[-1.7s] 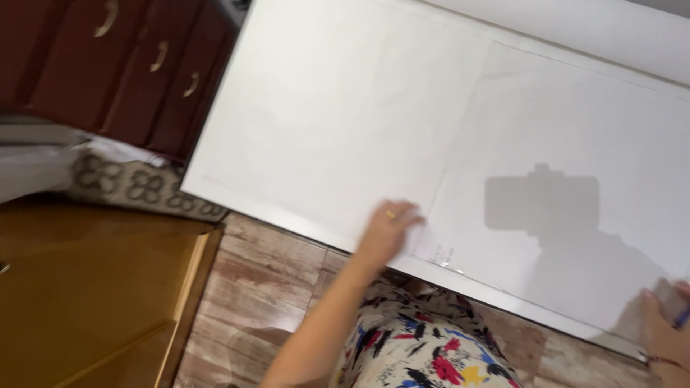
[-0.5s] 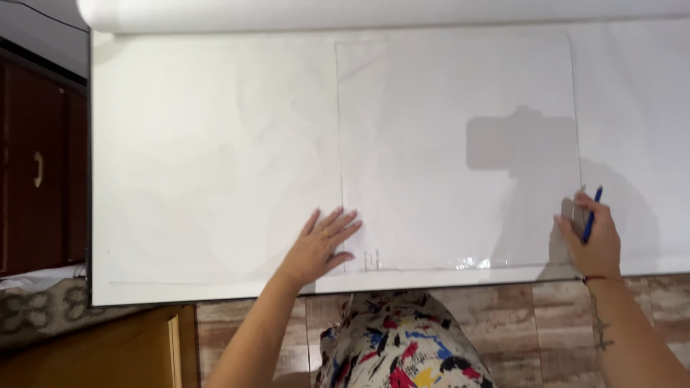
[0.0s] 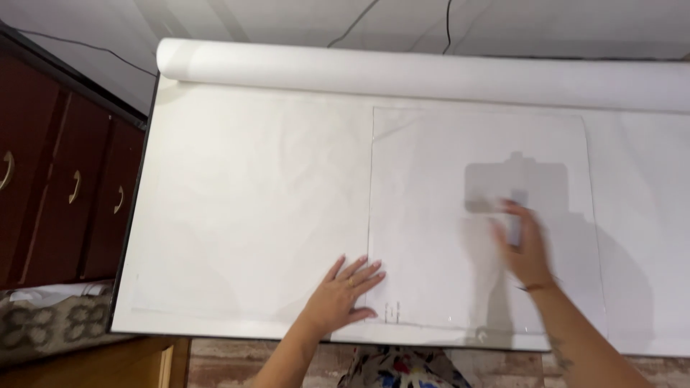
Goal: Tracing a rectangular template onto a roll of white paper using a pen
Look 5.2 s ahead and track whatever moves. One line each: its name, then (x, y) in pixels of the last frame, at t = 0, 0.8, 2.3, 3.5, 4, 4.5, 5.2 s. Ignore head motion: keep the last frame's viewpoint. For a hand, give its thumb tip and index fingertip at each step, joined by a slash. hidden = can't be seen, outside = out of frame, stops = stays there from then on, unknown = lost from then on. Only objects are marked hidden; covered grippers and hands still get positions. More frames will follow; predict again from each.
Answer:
blue pencil: (516, 222) (398, 133) (396, 134) (396, 133) (394, 133) (394, 144) (391, 318)
right hand: (494, 225)/(503, 209) (377, 151)/(391, 131) (376, 150)/(389, 137) (377, 150)/(390, 134) (375, 150)/(388, 136) (383, 150)/(383, 143) (375, 319)/(376, 320)

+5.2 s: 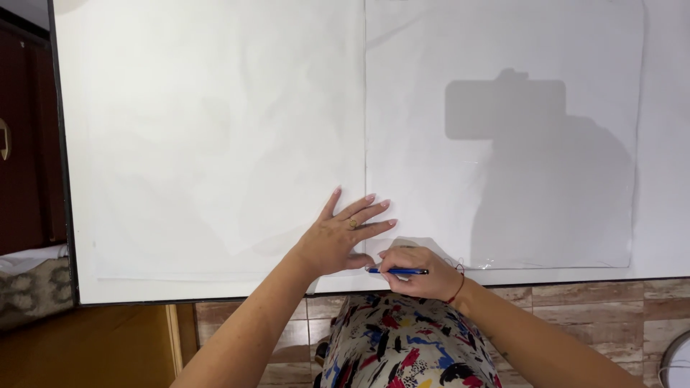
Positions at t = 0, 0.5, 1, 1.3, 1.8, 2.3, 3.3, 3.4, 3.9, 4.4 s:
blue pencil: (398, 271) (411, 273) (484, 274) (514, 275) (521, 272) (530, 270) (605, 276) (612, 275) (652, 239) (659, 238)
clear plastic rectangular template: (502, 131) (502, 131) (502, 131) (502, 131) (502, 131) (502, 131) (502, 131) (502, 131) (494, 131) (487, 133)
left hand: (371, 263)/(392, 224) (370, 265)/(394, 222) (373, 266)/(394, 224) (370, 266)/(393, 223) (390, 253)/(400, 221) (507, 230)/(529, 215) (527, 245)/(548, 215) (526, 246)/(547, 214) (524, 245)/(543, 214) (453, 225)/(473, 201)
right hand: (381, 272)/(381, 273) (395, 276)/(397, 275) (460, 274)/(464, 273) (491, 275)/(494, 273) (501, 276)/(503, 271) (512, 272)/(514, 270) (584, 275)/(589, 274) (592, 276)/(595, 271) (610, 247)/(626, 225) (618, 245)/(634, 226)

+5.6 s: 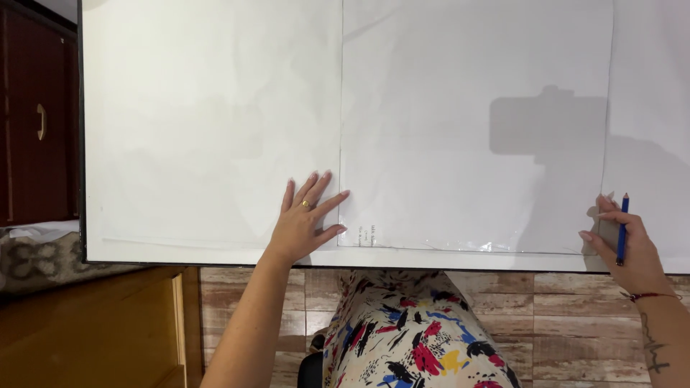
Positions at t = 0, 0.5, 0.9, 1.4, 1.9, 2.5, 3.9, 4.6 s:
blue pencil: (623, 230) (629, 229) (631, 227) (627, 230) (633, 229) (635, 229) stops
clear plastic rectangular template: (474, 116) (472, 116) (461, 122) (472, 128) (477, 127) (479, 126) (475, 135) (480, 131)
left hand: (344, 227)/(347, 193) (345, 229)/(348, 194) (342, 230)/(348, 194) (348, 228)/(351, 191) (349, 228)/(350, 192) (349, 226)/(349, 191) (369, 67)/(358, 24) (376, 88)/(373, 45)
right hand: (586, 239)/(602, 218) (589, 239)/(605, 217) (586, 235)/(602, 217) (593, 239)/(600, 224) (598, 237)/(609, 220) (599, 237)/(611, 222) (599, 247)/(610, 233) (602, 245)/(612, 221)

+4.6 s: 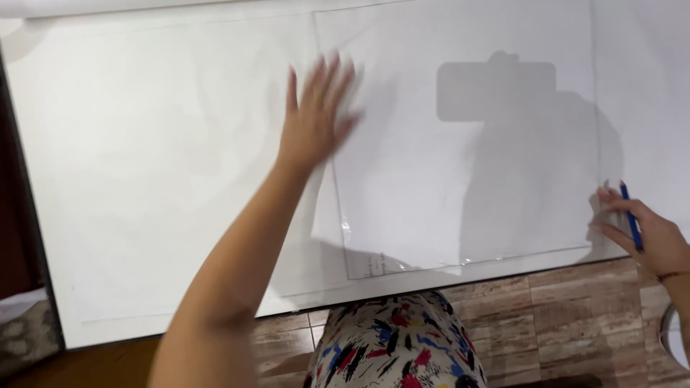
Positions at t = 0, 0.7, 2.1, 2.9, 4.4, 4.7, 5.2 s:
blue pencil: (632, 217) (627, 218) (381, 282) (401, 279) (542, 257) (553, 256) (560, 257)
left hand: (360, 111)/(351, 67) (373, 257)/(395, 226) (362, 266)/(387, 225) (364, 268)/(388, 225) (383, 248)/(393, 219) (574, 202)/(592, 181) (566, 197)/(588, 175)
right hand: (599, 232)/(605, 207) (594, 232)/(600, 208) (370, 285)/(366, 283) (387, 281)/(388, 279) (523, 263)/(524, 255) (538, 256)/(539, 253) (544, 254)/(547, 253)

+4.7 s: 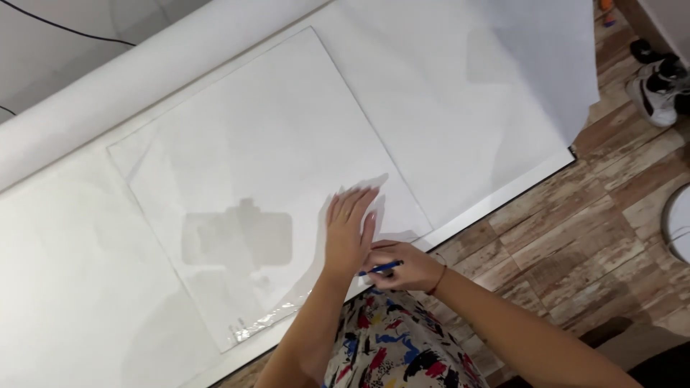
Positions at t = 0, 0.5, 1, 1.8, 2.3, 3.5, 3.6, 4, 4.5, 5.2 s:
blue pencil: (381, 267) (384, 266) (448, 226) (435, 183) (410, 163) (435, 227) (433, 228) (440, 232) (427, 197) (329, 38)
left hand: (372, 214)/(377, 190) (386, 203)/(391, 179) (406, 218)/(392, 178) (409, 227)/(386, 173) (416, 226)/(384, 163) (410, 219)/(382, 157) (398, 192)/(380, 158) (349, 121)/(325, 85) (346, 122)/(312, 51) (323, 110)/(310, 43)
right hand: (367, 273)/(366, 270) (369, 270)/(370, 269) (433, 233)/(433, 229) (425, 186)/(418, 179) (405, 165)/(394, 156) (425, 238)/(418, 225) (423, 240)/(416, 224) (434, 244)/(414, 227) (426, 205)/(414, 200) (328, 44)/(323, 34)

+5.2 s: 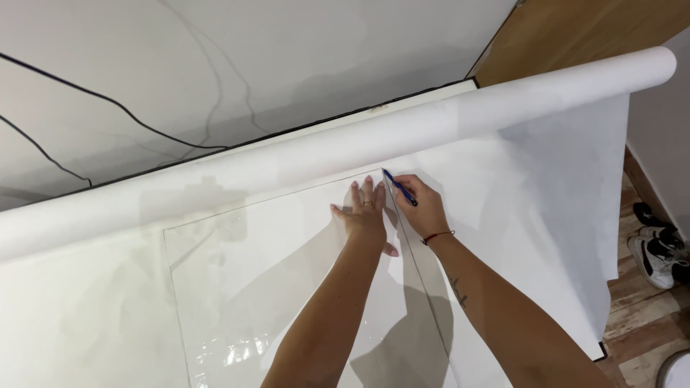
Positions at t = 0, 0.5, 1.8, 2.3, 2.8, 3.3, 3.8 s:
blue pencil: (400, 186) (406, 197) (371, 175) (306, 178) (356, 167) (397, 154) (389, 228)
left hand: (380, 248)/(382, 186) (391, 253)/(382, 186) (379, 242)/(378, 185) (368, 237)/(377, 191) (370, 234)/(377, 183) (370, 245)/(377, 185) (378, 253)/(374, 185)
right hand: (398, 191)/(395, 181) (404, 200)/(399, 192) (373, 178)/(365, 167) (312, 177)/(305, 177) (367, 165)/(362, 163) (408, 155)/(400, 149) (410, 232)/(408, 234)

